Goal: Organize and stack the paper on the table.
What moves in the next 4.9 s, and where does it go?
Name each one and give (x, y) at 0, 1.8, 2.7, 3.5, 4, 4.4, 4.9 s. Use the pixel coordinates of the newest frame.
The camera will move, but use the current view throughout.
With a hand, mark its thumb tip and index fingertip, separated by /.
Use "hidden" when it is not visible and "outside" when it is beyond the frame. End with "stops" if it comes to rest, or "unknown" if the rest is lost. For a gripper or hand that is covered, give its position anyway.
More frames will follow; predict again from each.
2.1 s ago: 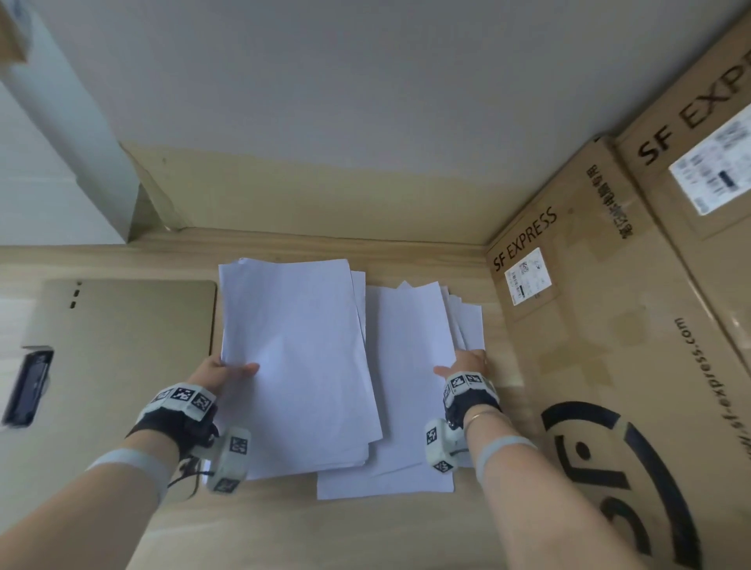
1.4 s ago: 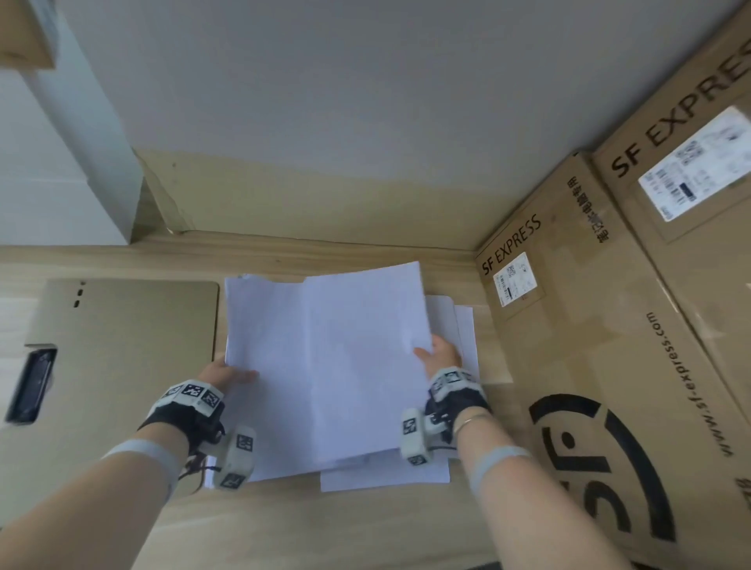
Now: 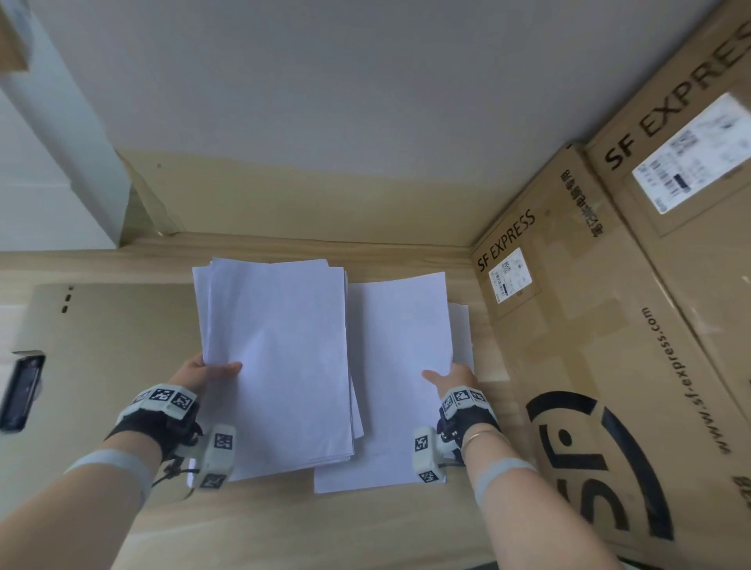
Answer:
stack of white paper: (279, 367) (264, 367) (264, 375) (264, 382) (271, 379) (314, 281) (319, 278)
loose white sheets: hidden (391, 391) (380, 389) (419, 337) hidden hidden hidden
left hand: (240, 373)/(237, 366) (221, 372)/(218, 361) (218, 380)/(221, 370) (222, 383)/(214, 376) (241, 372)/(228, 369) (269, 312)/(261, 295) (279, 260)/(255, 215)
right hand: (427, 372)/(446, 373) (439, 391)/(448, 396) (401, 393)/(404, 401) (460, 352)/(462, 358) (318, 368)/(349, 331) (351, 282)/(368, 273) (358, 279)/(376, 257)

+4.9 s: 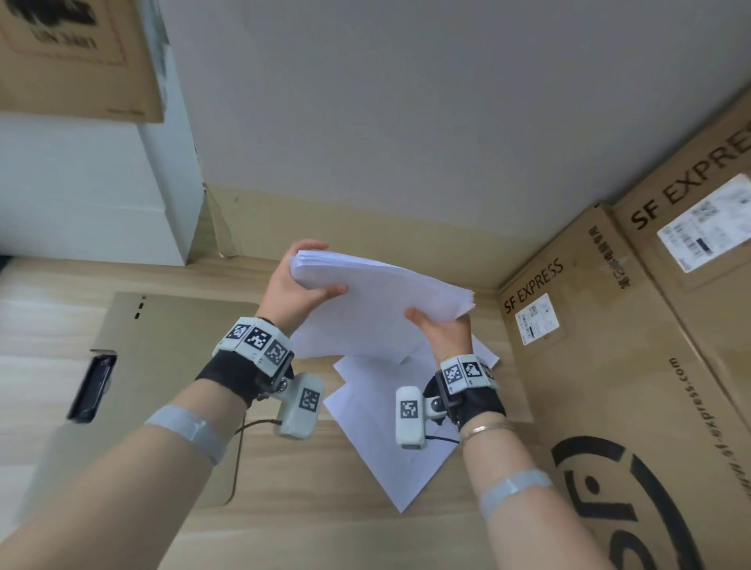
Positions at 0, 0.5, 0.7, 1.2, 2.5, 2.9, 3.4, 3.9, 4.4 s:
stack of white paper: (375, 306) (369, 316) (367, 325) (336, 356) (313, 368) (308, 382) (327, 396) (363, 328) (379, 312)
loose white sheets: (387, 423) (387, 423) (387, 423) (441, 357) (432, 381) (443, 378) (359, 397) hidden hidden
left hand: (349, 287)/(331, 247) (338, 317)/(322, 291) (331, 339)/(320, 313) (300, 358)/(296, 355) (278, 374)/(271, 374) (273, 383)/(261, 384) (290, 383)/(272, 394) (327, 343)/(319, 334) (357, 297)/(335, 255)
right hand: (406, 310)/(423, 291) (394, 329)/(410, 320) (378, 344)/(398, 335) (422, 378)/(443, 378) (420, 428)/(446, 431) (483, 397)/(482, 391) (404, 393)/(408, 383) (401, 339)/(407, 331) (411, 319)/(438, 285)

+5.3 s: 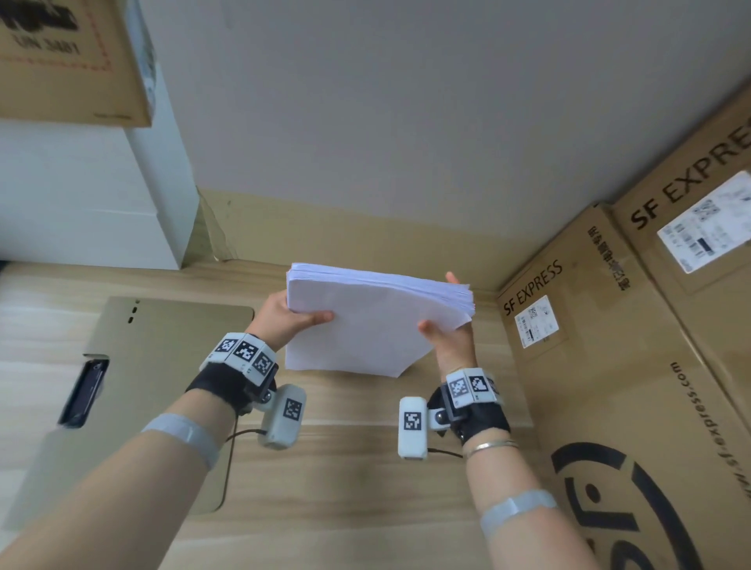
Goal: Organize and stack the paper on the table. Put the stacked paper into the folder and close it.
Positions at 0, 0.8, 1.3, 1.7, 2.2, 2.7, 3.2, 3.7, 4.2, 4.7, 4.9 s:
stack of white paper: (371, 320) (358, 319) (298, 363) (316, 370) (391, 382) (409, 375) (431, 337) (378, 378) stops
tan clip folder: (147, 394) (147, 394) (147, 394) (170, 398) (304, 390) (305, 390) (271, 369) (219, 385) (257, 365) stops
left hand: (337, 317)/(329, 296) (322, 339)/(311, 325) (215, 372)/(216, 369) (144, 403)/(161, 381) (270, 399)/(289, 374) (271, 484)/(320, 427) (227, 437)/(248, 372) (203, 454)/(207, 478) (276, 373)/(272, 366) (312, 365)/(300, 365) (307, 367)/(298, 365)
right hand: (403, 313)/(435, 276) (379, 352)/(387, 346) (341, 373)/(356, 368) (358, 384)/(368, 381) (426, 405)/(431, 406) (436, 403)/(442, 406) (450, 371)/(457, 376) (410, 402)/(416, 404) (406, 409)/(411, 411) (405, 399)/(410, 401) (403, 397)/(409, 396)

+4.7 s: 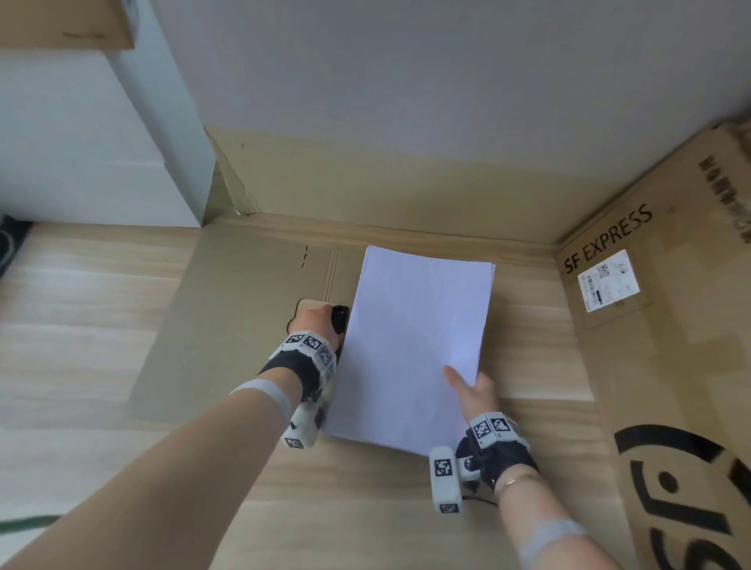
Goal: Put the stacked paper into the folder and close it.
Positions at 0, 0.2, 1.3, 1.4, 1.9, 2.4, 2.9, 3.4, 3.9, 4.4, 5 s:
stack of white paper: (413, 348) (410, 347) (388, 348) (387, 348) (391, 349) (389, 359) (389, 359) (389, 359) hidden hidden hidden
tan clip folder: (282, 329) (282, 329) (282, 329) (282, 329) (282, 329) (282, 329) (265, 369) (231, 361) (405, 359) (391, 356) (373, 351)
left hand: (343, 330)/(330, 330) (338, 332)/(328, 330) (335, 335)/(338, 314) (337, 336)/(339, 315) (340, 335)/(340, 314) (309, 334)/(311, 311) (212, 356)/(178, 327) (192, 297)/(203, 289) (451, 340)/(466, 330) (402, 331)/(417, 309) (326, 339)/(308, 327)
right hand: (446, 369)/(451, 370) (443, 366)/(450, 364) (426, 357)/(432, 352) (426, 356)/(433, 352) (443, 349)/(445, 352) (462, 362)/(460, 359) (458, 362)/(454, 360) (459, 366)/(459, 363) (501, 370)/(496, 375) (471, 369)/(463, 368) (432, 351)/(436, 346)

